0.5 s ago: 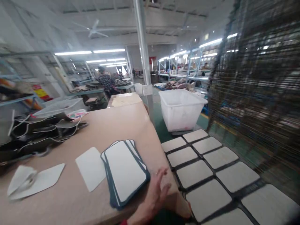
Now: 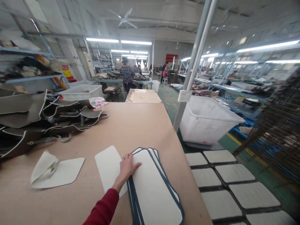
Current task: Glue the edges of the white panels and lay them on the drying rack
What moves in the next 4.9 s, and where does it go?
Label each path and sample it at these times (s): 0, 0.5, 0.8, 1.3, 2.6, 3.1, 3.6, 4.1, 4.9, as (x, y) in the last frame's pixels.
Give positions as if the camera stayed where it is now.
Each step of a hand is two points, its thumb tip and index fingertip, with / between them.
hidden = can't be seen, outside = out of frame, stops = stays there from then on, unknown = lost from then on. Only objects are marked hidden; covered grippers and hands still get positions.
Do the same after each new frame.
glue squeeze bottle with red nozzle: hidden (272, 212) (260, 194) outside hidden outside outside outside outside
white panel with dark border: (153, 191) (155, 184) (173, 188) outside outside outside outside outside outside
left hand: (138, 162)/(134, 157) (142, 155)/(135, 149) (164, 185)/(158, 181) outside/(196, 220) outside outside outside outside (203, 191)/(189, 185)

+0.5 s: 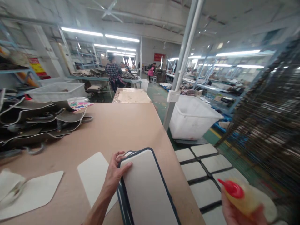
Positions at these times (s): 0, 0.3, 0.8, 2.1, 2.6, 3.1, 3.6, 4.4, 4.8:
glue squeeze bottle with red nozzle: (248, 200) (239, 185) outside hidden outside outside outside outside outside
white panel with dark border: (146, 191) (164, 191) outside outside outside hidden outside outside outside
left hand: (131, 162)/(124, 155) (156, 190)/(150, 186) outside/(188, 221) outside outside outside outside (195, 198)/(181, 193) (187, 188)/(172, 186)
right hand: (251, 193)/(235, 186) (253, 185)/(239, 175) outside unknown

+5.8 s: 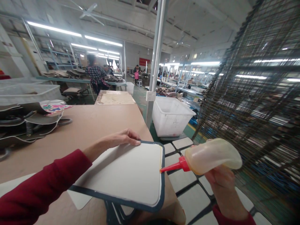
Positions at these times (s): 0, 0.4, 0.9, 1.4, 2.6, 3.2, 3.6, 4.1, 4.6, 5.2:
glue squeeze bottle with red nozzle: (210, 157) (212, 161) (213, 162) (215, 161) (198, 143) (188, 142) (184, 144) (185, 147) (185, 150) (188, 151)
white panel with dark border: (124, 173) (125, 171) (125, 167) (125, 164) (133, 164) (130, 165) (126, 169) (128, 167) (132, 161) (134, 160)
left hand: (141, 144)/(139, 149) (141, 144)/(138, 148) (140, 142)/(138, 146) (138, 139)/(137, 141) (135, 135)/(134, 139) (134, 135)/(132, 139) (133, 136)/(131, 139) (133, 133)/(133, 136) (135, 129)/(135, 131) (137, 127)/(137, 128)
right hand: (211, 159)/(210, 144) (216, 162)/(209, 145) (219, 164)/(214, 142) (215, 164)/(220, 149) (198, 143)/(207, 138) (189, 143)/(194, 138) (186, 144)/(190, 139) (186, 147)/(189, 141) (187, 151)/(190, 142) (189, 152)/(192, 141)

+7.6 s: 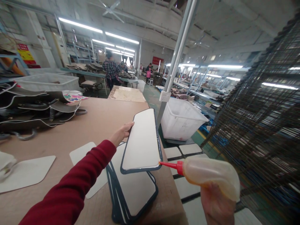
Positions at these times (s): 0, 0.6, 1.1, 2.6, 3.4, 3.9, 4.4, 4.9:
glue squeeze bottle with red nozzle: (209, 174) (207, 175) (203, 175) (175, 171) (181, 160) (178, 168) (248, 164) (240, 163)
white panel with dark border: (142, 142) (146, 140) (148, 139) (144, 130) (166, 143) (157, 148) (138, 156) (135, 159)
left hand: (135, 124)/(139, 124) (133, 126)/(137, 125) (135, 126)/(137, 125) (130, 127)/(132, 125) (146, 165)/(146, 160) (158, 137)/(157, 136) (145, 142)/(149, 143) (143, 142)/(148, 144)
right hand: (211, 177)/(218, 167) (206, 175)/(219, 173) (200, 176)/(216, 175) (185, 167)/(180, 163) (188, 159)/(184, 155) (188, 171)/(183, 166) (257, 166)/(257, 156) (246, 167)/(242, 153)

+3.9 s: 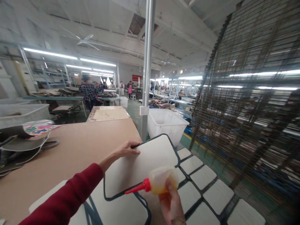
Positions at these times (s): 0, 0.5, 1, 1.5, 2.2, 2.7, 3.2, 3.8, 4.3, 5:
glue squeeze bottle with red nozzle: (162, 181) (208, 158) (202, 160) (206, 166) (208, 172) (205, 173) (207, 170) (206, 171) (201, 169) (196, 167)
white panel with dark border: (140, 166) (118, 181) (113, 186) (113, 188) (111, 186) (110, 183) (112, 180) (116, 185) (119, 188) (122, 187)
left hand: (140, 153)/(140, 152) (123, 163)/(130, 162) (120, 164)/(128, 164) (119, 165)/(130, 164) (116, 165)/(125, 164) (114, 165)/(125, 162) (115, 163)/(125, 160) (119, 166)/(129, 162) (121, 167)/(130, 162) (124, 168)/(132, 163)
right hand: (170, 182)/(166, 177) (211, 159)/(213, 149) (204, 162)/(203, 150) (205, 168)/(205, 150) (207, 174)/(208, 158) (207, 176)/(203, 159) (209, 174)/(208, 157) (206, 174)/(211, 167) (202, 170)/(206, 160) (196, 169)/(204, 159)

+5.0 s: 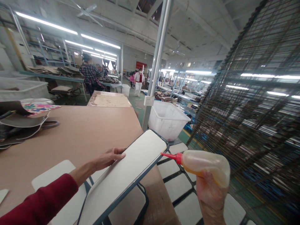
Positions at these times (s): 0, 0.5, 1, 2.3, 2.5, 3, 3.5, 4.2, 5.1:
glue squeeze bottle with red nozzle: (203, 165) (198, 167) (196, 170) (197, 174) (197, 175) (190, 178) (194, 170) (236, 159) (209, 157)
white panel with dark border: (124, 174) (127, 173) (132, 170) (146, 157) (146, 156) (146, 152) (140, 152) (142, 163) (160, 164)
left hand: (127, 157)/(134, 152) (129, 155)/(135, 151) (134, 152)/(138, 150) (147, 142)/(146, 142) (147, 140)/(146, 140) (148, 138)/(144, 138) (144, 137)/(142, 137) (143, 146)/(146, 143) (164, 147)/(162, 146)
right hand: (204, 167)/(213, 158) (200, 169)/(208, 161) (198, 172)/(205, 162) (200, 176)/(207, 163) (199, 177)/(205, 164) (193, 181)/(199, 168) (204, 170)/(196, 165) (240, 162)/(247, 157) (215, 160)/(222, 156)

